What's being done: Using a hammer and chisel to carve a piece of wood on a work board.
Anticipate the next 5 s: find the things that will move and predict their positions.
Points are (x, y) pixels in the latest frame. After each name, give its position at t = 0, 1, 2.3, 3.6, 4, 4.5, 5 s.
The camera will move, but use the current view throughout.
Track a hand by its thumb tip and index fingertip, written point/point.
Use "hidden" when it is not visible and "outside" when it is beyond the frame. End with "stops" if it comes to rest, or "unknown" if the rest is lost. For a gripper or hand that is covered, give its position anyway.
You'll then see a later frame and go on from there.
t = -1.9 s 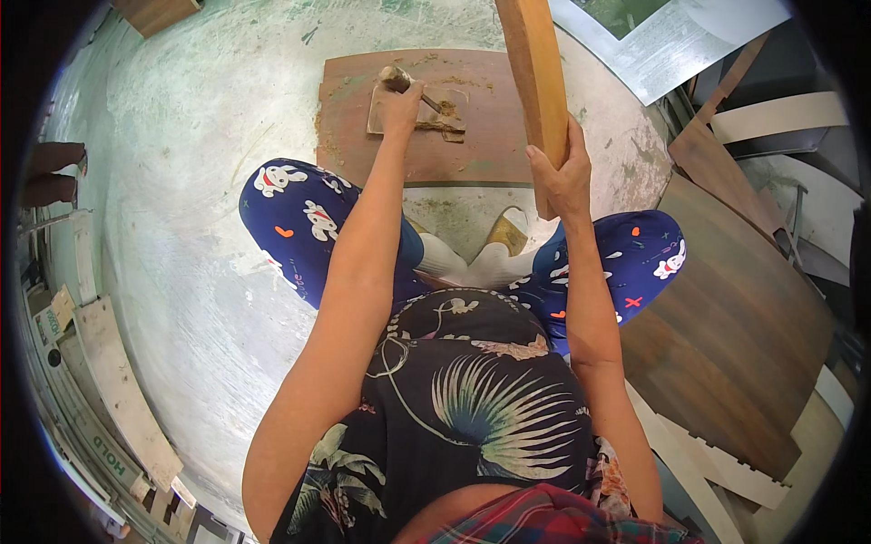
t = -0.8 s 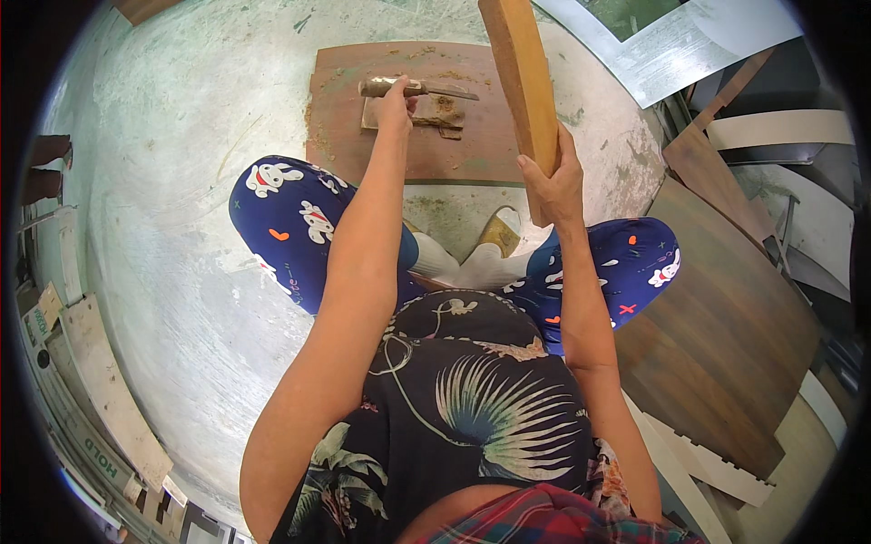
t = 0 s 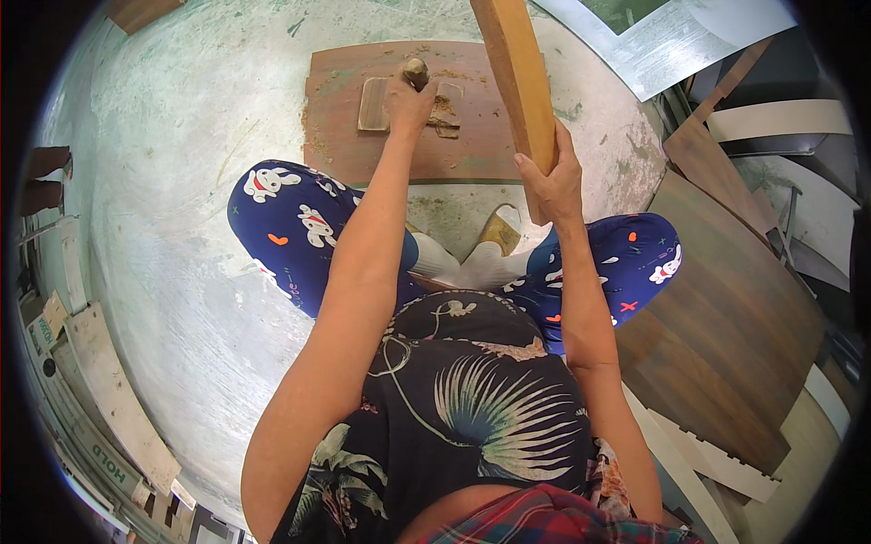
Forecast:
long wooden beam mallet: (524, 92) (513, 93) (496, 99) (487, 112) (498, 101) (499, 96) (488, 107)
wood-handled chisel: (416, 79) (418, 74) (441, 82) (438, 88) (439, 75) stops
left hand: (436, 79)/(417, 76) (432, 81)/(428, 72) (446, 87)/(450, 78) (446, 89)/(448, 79) (445, 82)/(448, 72) (442, 83)/(443, 69) (450, 84)/(448, 74)
right hand: (518, 157)/(545, 115) (512, 158)/(538, 116) (499, 167)/(522, 120) (497, 171)/(520, 122) (501, 167)/(524, 121) (502, 163)/(525, 113) (496, 166)/(520, 120)

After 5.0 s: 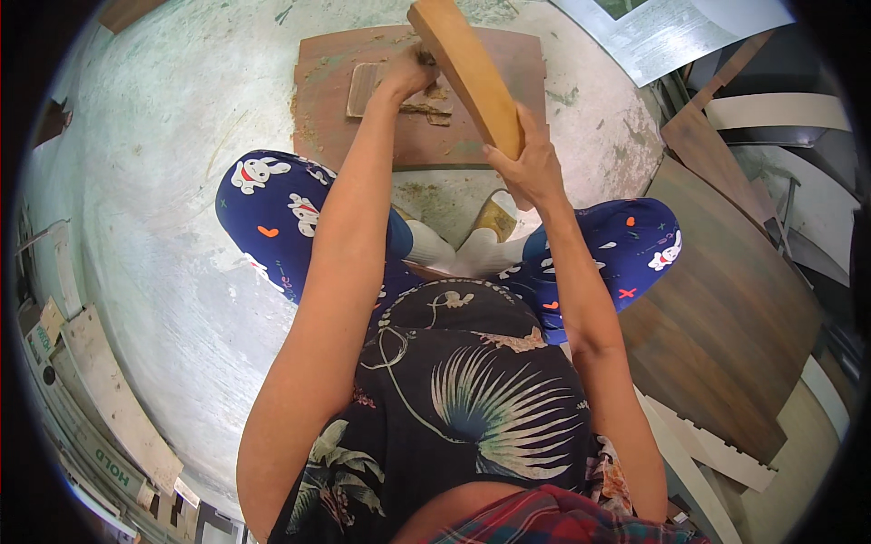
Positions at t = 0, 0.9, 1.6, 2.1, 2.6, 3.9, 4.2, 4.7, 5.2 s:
long wooden beam mallet: (479, 90) (477, 89) (478, 92) (491, 81) (497, 79) (508, 74) (464, 137) (460, 159) (473, 155)
wood-handled chisel: (427, 63) (426, 64) (425, 68) (430, 60) (423, 61) (438, 50) (344, 10) (350, 49) (354, 39)
left hand: (439, 67)/(437, 57) (434, 72)/(435, 63) (430, 67)/(433, 58) (435, 61)/(433, 56) (439, 65)/(426, 50) (446, 61)/(434, 43) (347, 29)/(335, 10) (353, 71)/(338, 49) (363, 58)/(347, 41)
right hand: (489, 151)/(513, 103) (489, 153)/(511, 103) (488, 151)/(508, 102) (493, 150)/(517, 102) (498, 145)/(524, 98) (503, 137)/(528, 95) (473, 176)/(482, 146) (481, 195)/(487, 162) (493, 189)/(503, 160)

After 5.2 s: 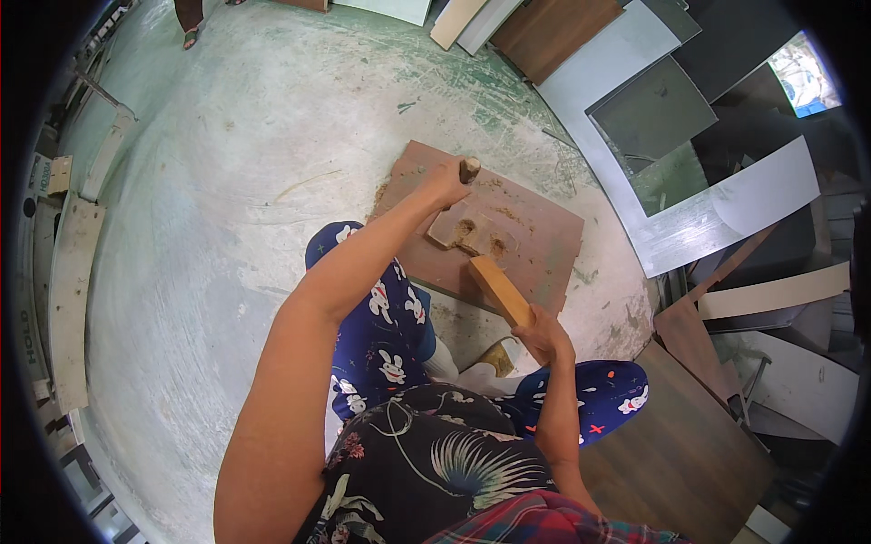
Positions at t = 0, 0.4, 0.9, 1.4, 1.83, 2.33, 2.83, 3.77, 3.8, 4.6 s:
long wooden beam mallet: (508, 301) (519, 289) (536, 266) (529, 262) (525, 234) (517, 245) (561, 247) (565, 247) (567, 247) (595, 257)
wood-handled chisel: (467, 173) (464, 172) (472, 190) (479, 202) (484, 201) (480, 197) (481, 197) (526, 246) (528, 248) (543, 271)
left hand: (467, 192)/(460, 170) (474, 192)/(463, 170) (480, 204)/(471, 178) (483, 213)/(478, 188) (487, 215)/(489, 191) (484, 199)/(477, 191) (489, 201)/(475, 188) (530, 243)/(526, 223) (530, 243)/(527, 225) (539, 279)/(544, 261)
right hand: (514, 331)/(527, 312) (522, 324)/(534, 304) (530, 302)/(545, 280) (523, 299)/(542, 273) (516, 293)/(542, 257) (511, 294)/(532, 261) (541, 288)/(564, 265) (546, 287)/(567, 265) (546, 287)/(568, 265) (570, 289)/(584, 275)

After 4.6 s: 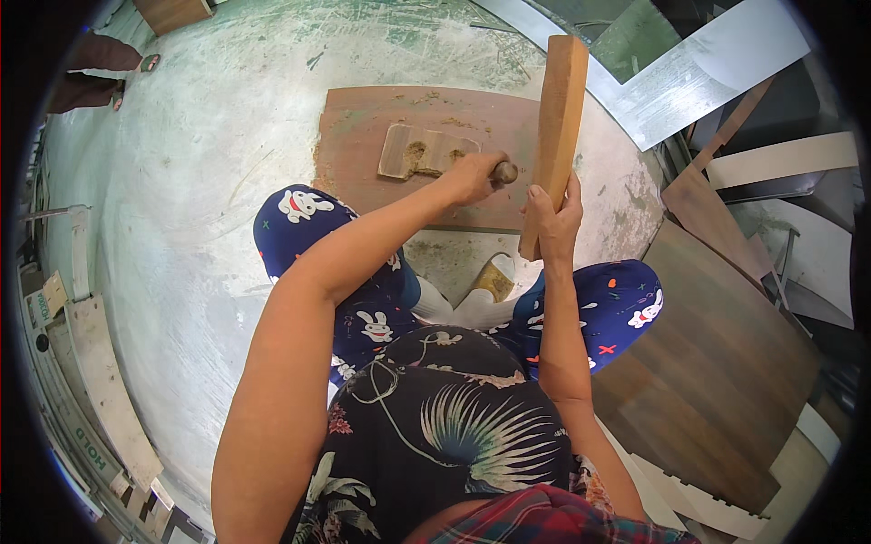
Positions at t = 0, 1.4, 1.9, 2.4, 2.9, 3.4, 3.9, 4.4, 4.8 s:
long wooden beam mallet: (555, 141) (549, 167) (557, 175) (584, 199) (589, 200) (581, 202) (584, 211) (583, 196) (591, 193)
wood-handled chisel: (501, 175) (540, 190) (540, 190) (540, 190) (540, 190) (540, 190) (540, 190) (537, 187) (529, 189)
small carved wood block: (427, 154) (435, 154) (452, 130) (498, 144) (492, 161) (486, 149) (469, 159) (455, 156) (455, 156)
left hand: (504, 184)/(504, 162) (414, 163)/(383, 157) (436, 131)/(410, 125) (484, 130)/(492, 124) (453, 159)/(478, 157) (455, 146)/(437, 129) (432, 152)/(425, 141) (539, 211)/(542, 200) (518, 205)/(522, 203)
right hand: (534, 189)/(550, 167) (545, 187)/(538, 187) (552, 195)/(548, 190) (574, 217)/(571, 211) (572, 219)/(577, 212) (566, 219)/(570, 215) (569, 224)/(571, 221) (574, 217)/(569, 210) (582, 213)/(575, 206)

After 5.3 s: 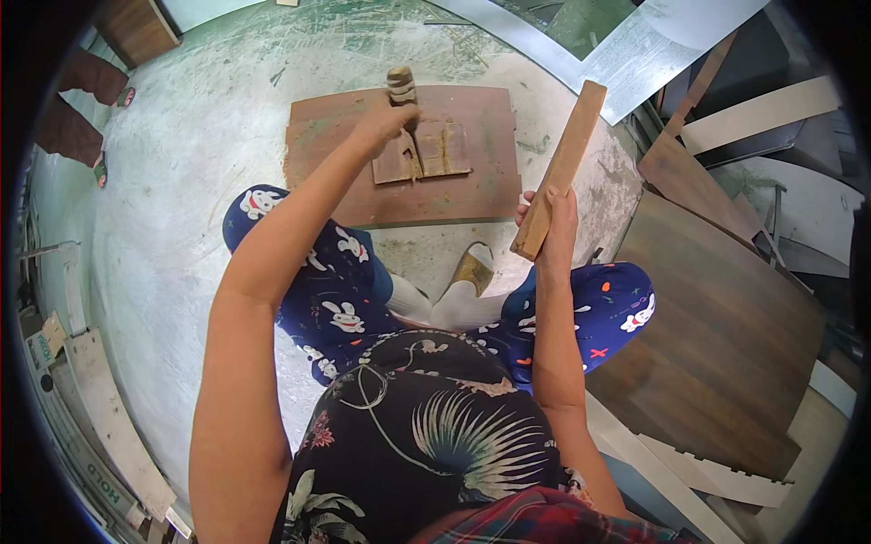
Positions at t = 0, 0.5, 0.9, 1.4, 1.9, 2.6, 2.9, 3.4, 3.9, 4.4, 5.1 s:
long wooden beam mallet: (562, 169) (509, 141) (509, 139) (480, 131) (497, 127) (467, 137) (506, 136) (465, 154) (490, 144) (457, 156) (516, 138)
wood-handled chisel: (406, 109) (401, 121) (423, 127) (438, 128) (434, 110) (432, 113) (436, 111) (436, 116) (437, 121) (435, 116) (433, 109)
left hand: (422, 121)/(413, 102) (419, 128)/(404, 110) (438, 131)/(420, 114) (449, 135)/(436, 117) (452, 118)/(435, 101) (447, 118)/(435, 105) (450, 115)/(436, 101) (456, 143)/(445, 126) (451, 128)/(434, 114) (449, 143)/(439, 129) (449, 112)/(432, 98)
right hand: (549, 188)/(547, 181) (495, 184)/(507, 162) (490, 190)/(512, 160) (472, 196)/(506, 154) (484, 193)/(516, 150) (468, 197)/(492, 157) (492, 196)/(514, 160) (470, 214)/(494, 168) (484, 209)/(511, 165) (470, 219)/(495, 172) (500, 196)/(529, 158)

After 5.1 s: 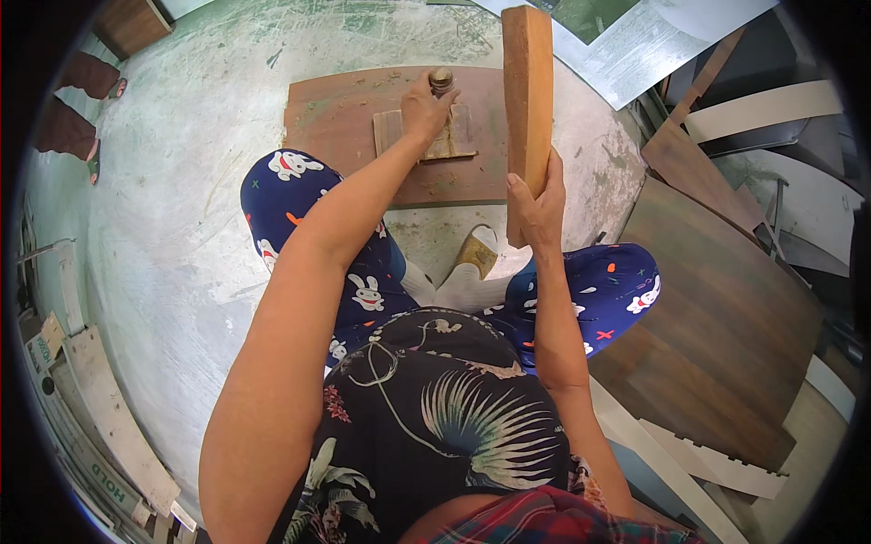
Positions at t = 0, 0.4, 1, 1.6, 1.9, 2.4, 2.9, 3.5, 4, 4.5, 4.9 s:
long wooden beam mallet: (528, 120) (483, 123) (503, 99) (519, 101) (491, 113) (482, 127) (445, 139) (461, 123) (456, 131) (453, 72) (436, 104)
wood-handled chisel: (441, 88) (443, 92) (453, 94) (457, 101) (452, 99) (403, 103) (405, 115) (421, 116) (404, 95) (398, 83) (400, 83)
left hand: (457, 92)/(439, 77) (459, 96)/(445, 81) (462, 98)/(451, 83) (470, 107)/(457, 89) (463, 106)/(453, 89) (420, 105)/(405, 94) (423, 121)/(412, 102) (432, 126)/(424, 107) (418, 101)/(402, 85) (409, 91)/(391, 74) (408, 90)/(393, 76)
right hand: (511, 177)/(540, 140) (485, 177)/(513, 137) (488, 173)/(520, 132) (499, 176)/(531, 133) (482, 184)/(510, 139) (481, 187)/(504, 142) (458, 201)/(476, 149) (464, 199)/(488, 145) (462, 192)/(483, 144) (450, 157)/(475, 106) (442, 168)/(462, 121)

